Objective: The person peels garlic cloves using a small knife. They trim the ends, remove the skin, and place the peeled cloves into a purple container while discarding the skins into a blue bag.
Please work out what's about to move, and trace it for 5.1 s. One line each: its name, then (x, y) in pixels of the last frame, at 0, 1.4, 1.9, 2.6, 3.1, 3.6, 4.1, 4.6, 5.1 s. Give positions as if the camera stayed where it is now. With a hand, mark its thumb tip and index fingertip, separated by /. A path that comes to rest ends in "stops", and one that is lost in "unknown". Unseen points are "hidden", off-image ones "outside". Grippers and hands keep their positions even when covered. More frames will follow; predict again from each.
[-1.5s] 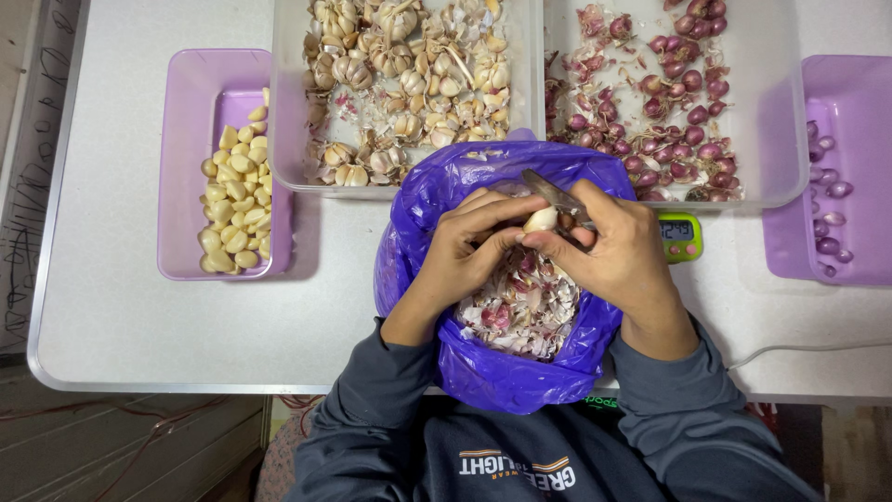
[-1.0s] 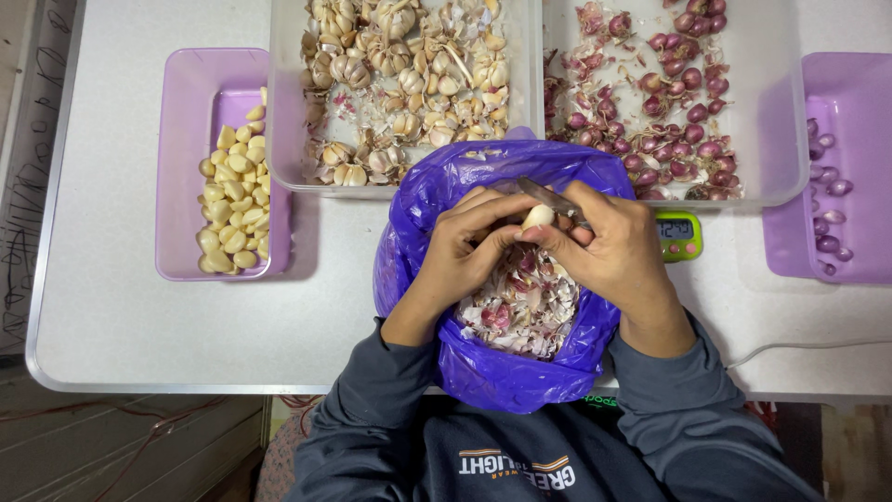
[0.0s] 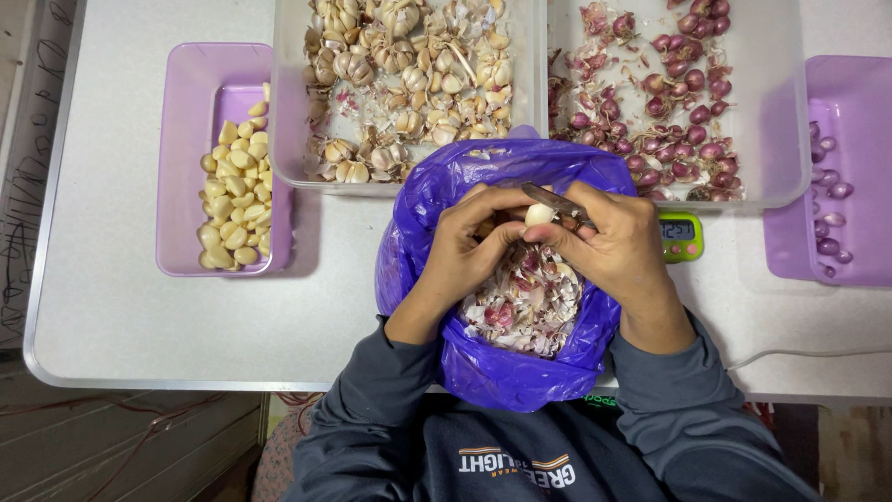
small dark knife: (560, 204) (550, 213) (563, 197) (567, 193) (554, 205) (555, 201) (558, 195) (552, 198) (521, 219)
pale garlic clove: (539, 215) (545, 203) (544, 209) (548, 210) (539, 210) (538, 205) (540, 203) (537, 206) (522, 195)
left hand: (525, 224)/(533, 196) (523, 218)/(540, 184) (521, 219)/(542, 190) (519, 224)/(542, 193) (523, 217)/(540, 186) (526, 217)/(538, 182) (528, 219)/(531, 181) (529, 225)/(536, 182) (516, 215)/(519, 170)
right hand: (526, 231)/(548, 200) (518, 220)/(564, 214) (524, 222)/(568, 204) (527, 223)/(576, 211) (526, 219)/(563, 210) (550, 204)/(574, 213) (534, 221)/(567, 202) (549, 217)/(559, 199) (540, 228)/(539, 170)

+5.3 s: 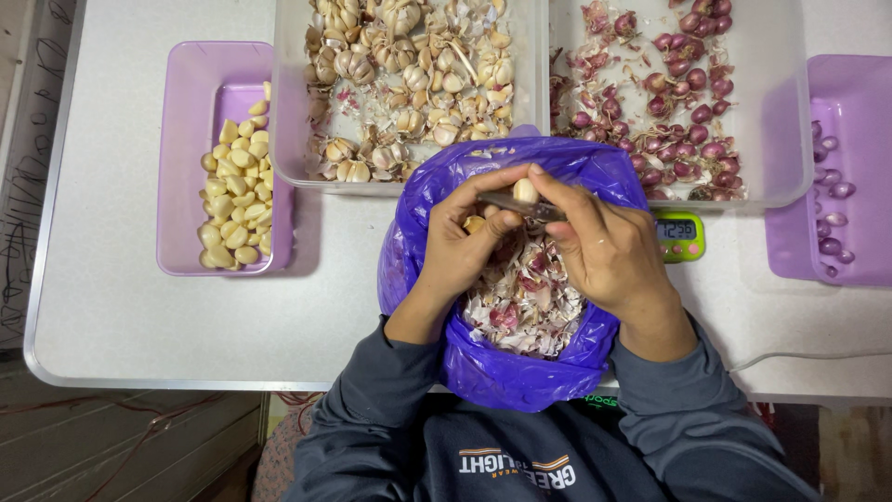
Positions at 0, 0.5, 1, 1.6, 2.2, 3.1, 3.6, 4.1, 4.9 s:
small dark knife: (528, 209) (518, 214) (554, 173) (558, 196) (560, 205) (567, 198) (586, 184) (536, 233) (535, 221)
pale garlic clove: (525, 192) (529, 195) (531, 192) (541, 206) (544, 210) (541, 207) (538, 202) stops
left hand: (521, 214)/(522, 169) (520, 216)/(523, 171) (521, 213)/(526, 168) (526, 221)/(536, 185) (527, 218)/(541, 190) (524, 218)/(534, 184) (530, 223)/(530, 181) (520, 222)/(520, 181) (515, 228)/(520, 180)
right hand: (544, 216)/(540, 172) (543, 219)/(547, 181) (578, 186)/(574, 180) (530, 222)/(555, 196) (535, 220)/(559, 206) (528, 229)/(564, 199) (613, 187)/(577, 175) (551, 247)/(545, 190) (553, 235)/(545, 194)

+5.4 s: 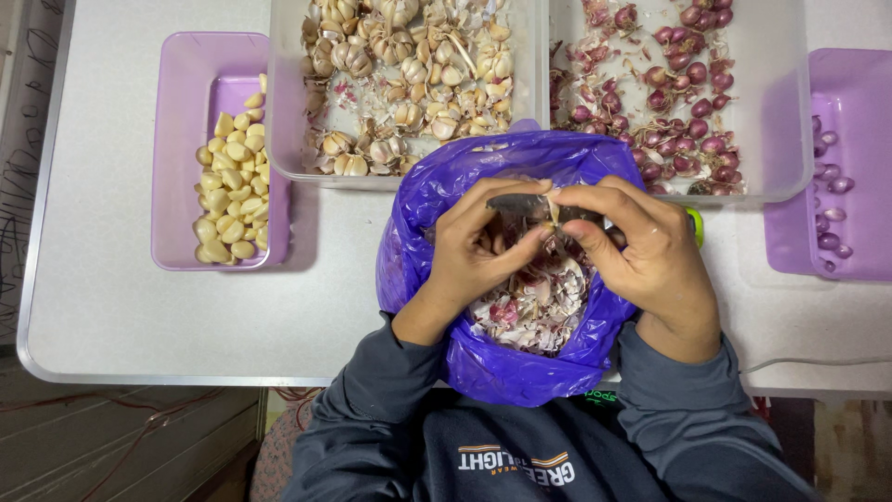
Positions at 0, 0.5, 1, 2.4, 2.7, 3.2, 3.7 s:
small dark knife: (548, 209) (566, 171) (590, 207) (544, 226) (540, 221) (535, 214) (576, 171)
pale garlic clove: (552, 208) (558, 215) (527, 192) (526, 198) (524, 194) (530, 194) (542, 210)
left hand: (544, 231)/(536, 192) (549, 241)/(548, 197) (525, 221)/(514, 172) (524, 232)/(508, 186) (523, 227)/(507, 187) (533, 222)/(513, 185) (545, 233)/(528, 196)
right hand: (559, 224)/(562, 190) (577, 189)/(585, 160) (597, 221)/(588, 186) (558, 243)/(554, 196) (554, 236)/(545, 196) (551, 227)/(550, 194) (584, 184)/(587, 156)

